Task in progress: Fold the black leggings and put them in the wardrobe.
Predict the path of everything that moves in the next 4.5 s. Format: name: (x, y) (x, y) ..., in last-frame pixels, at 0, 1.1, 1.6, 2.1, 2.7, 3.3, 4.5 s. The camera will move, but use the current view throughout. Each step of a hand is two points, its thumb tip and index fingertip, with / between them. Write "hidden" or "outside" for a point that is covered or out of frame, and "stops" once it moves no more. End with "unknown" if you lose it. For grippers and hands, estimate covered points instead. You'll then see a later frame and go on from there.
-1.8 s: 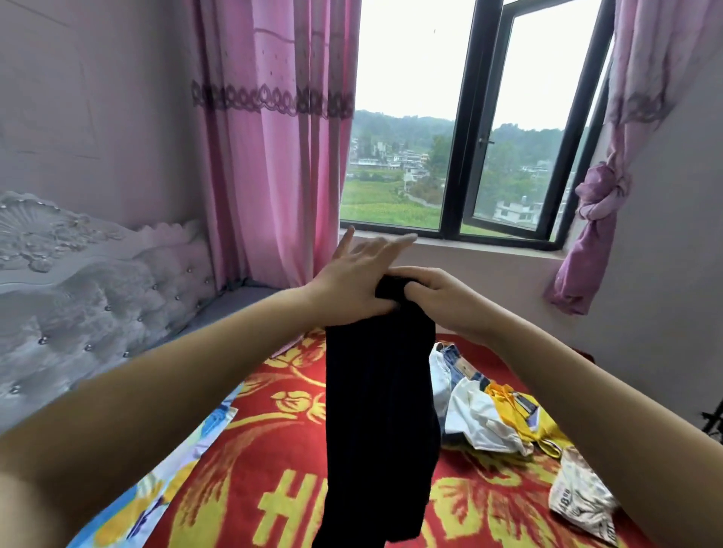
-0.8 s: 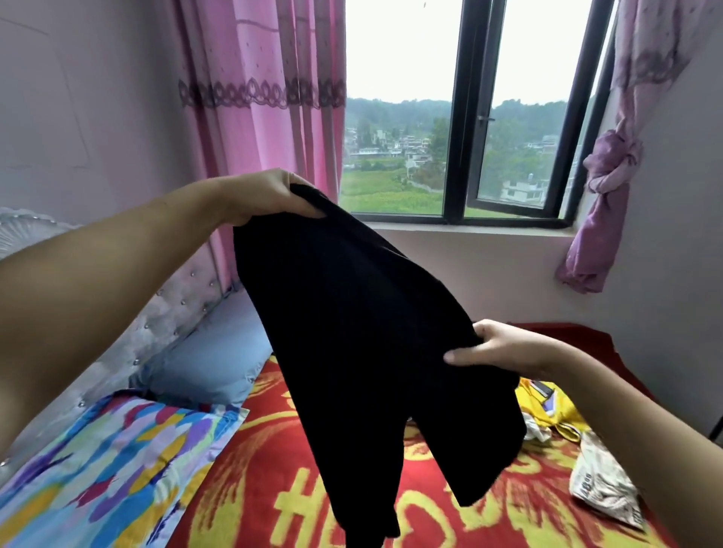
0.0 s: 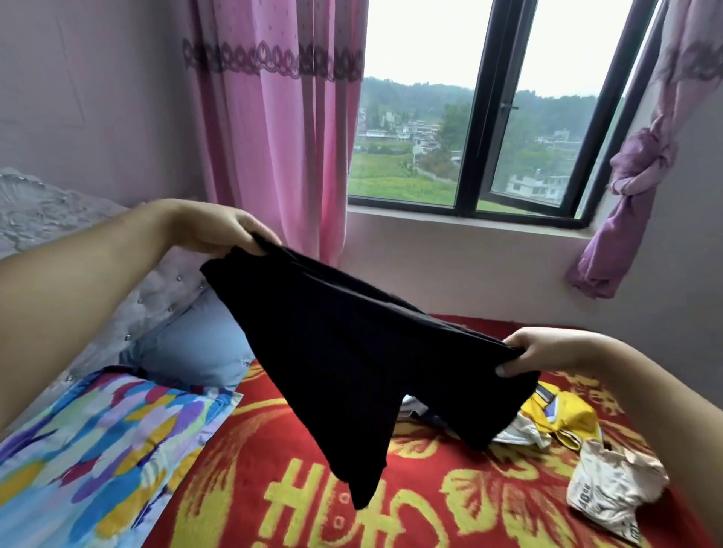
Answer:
black leggings: (350, 356) (314, 466) outside outside outside (311, 527) (309, 533)
left hand: (263, 260)/(282, 264) outside outside outside outside outside outside
right hand: (498, 378)/(499, 377) (431, 445)/(416, 430) outside outside outside outside outside

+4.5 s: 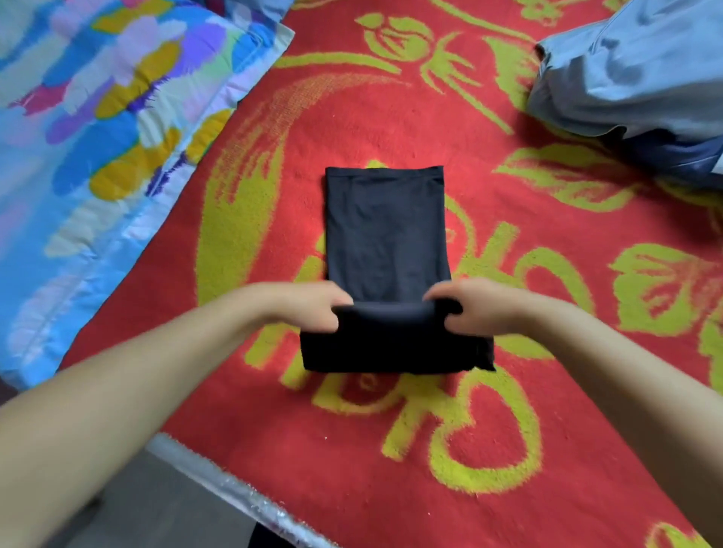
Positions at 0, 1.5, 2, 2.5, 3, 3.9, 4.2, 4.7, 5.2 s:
black leggings: (390, 277) (380, 266) (380, 263) (294, 133) hidden hidden hidden outside outside
left hand: (322, 317)/(332, 322) (380, 313)/(371, 256) (334, 295)/(365, 249) (208, 188)/(265, 72) unknown
right hand: (450, 315)/(424, 302) (402, 303)/(383, 256) (432, 294)/(395, 248) (433, 179)/(346, 76) unknown

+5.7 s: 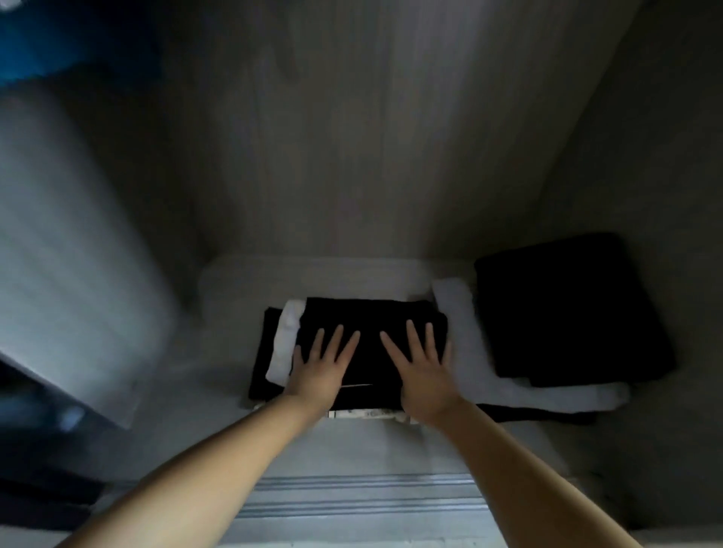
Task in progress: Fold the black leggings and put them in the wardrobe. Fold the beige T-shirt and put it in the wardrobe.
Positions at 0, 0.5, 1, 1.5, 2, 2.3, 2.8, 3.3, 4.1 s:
black leggings: (371, 342) (371, 335) (361, 94) (361, 94) hidden hidden hidden hidden hidden
left hand: (330, 375)/(352, 328) (336, 390)/(360, 339) (542, 69)/(518, 120) unknown
right hand: (403, 388)/(385, 330) (411, 396)/(389, 339) (708, 93)/(640, 147) unknown

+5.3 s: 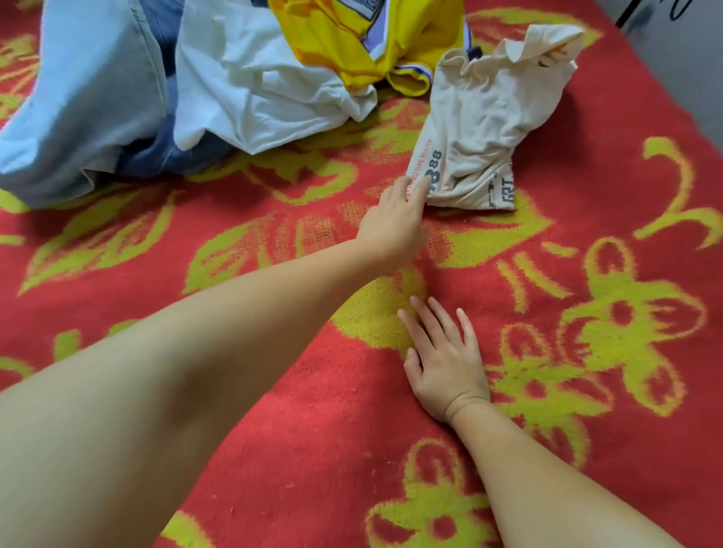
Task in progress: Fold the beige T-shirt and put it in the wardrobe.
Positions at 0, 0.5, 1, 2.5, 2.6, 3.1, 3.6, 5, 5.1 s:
beige printed T-shirt: (491, 119) (485, 144) (239, 424) hidden hidden hidden hidden hidden hidden
left hand: (417, 224)/(426, 177) (426, 207)/(420, 222) (160, 359)/(146, 409) unknown
right hand: (411, 348)/(406, 317) (416, 350)/(409, 316) (379, 422)/(365, 414) unknown

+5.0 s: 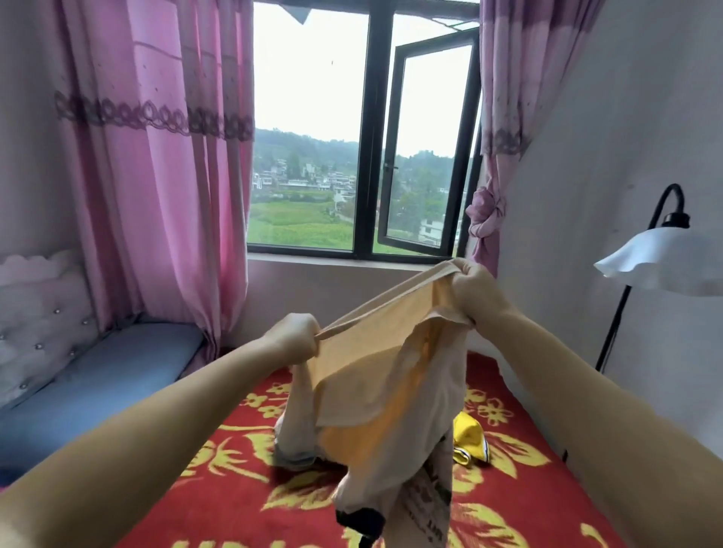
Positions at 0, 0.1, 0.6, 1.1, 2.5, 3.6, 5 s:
beige printed T-shirt: (384, 395) (388, 380) (357, 428) (394, 400) (396, 411) (393, 410) (351, 458)
left hand: (311, 344)/(319, 355) (271, 346)/(280, 353) (383, 264)/(402, 264) (390, 380)/(377, 401) (420, 317)/(410, 322) (367, 374)/(363, 375) (394, 303)/(410, 310)
right hand: (452, 277)/(435, 276) (468, 261)/(450, 266) (380, 307)/(378, 279) (469, 231)/(456, 238) (424, 323)/(420, 320) (458, 263)/(450, 270) (385, 328)/(372, 316)

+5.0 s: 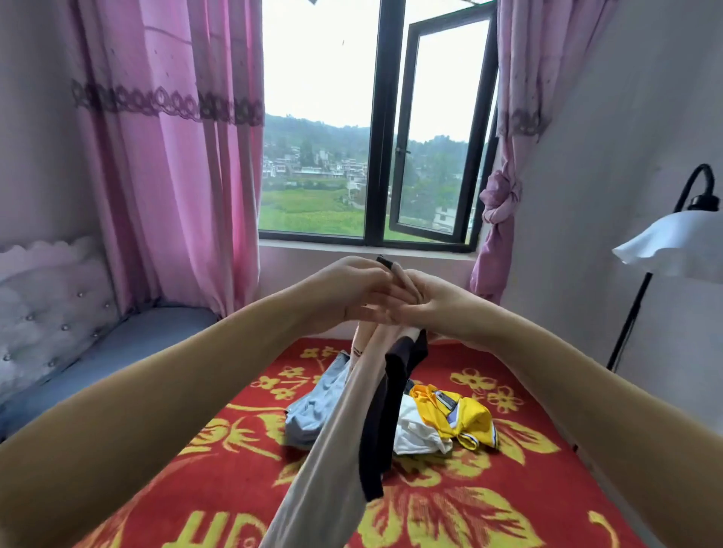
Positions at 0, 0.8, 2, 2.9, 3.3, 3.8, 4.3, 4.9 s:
beige printed T-shirt: (350, 435) (389, 402) (350, 343) outside outside outside outside outside
left hand: (395, 284)/(412, 291) (394, 260)/(391, 252) (334, 261)/(325, 270) outside outside outside outside outside
right hand: (386, 309)/(374, 297) (461, 266)/(466, 284) (422, 268)/(421, 277) outside outside outside outside outside

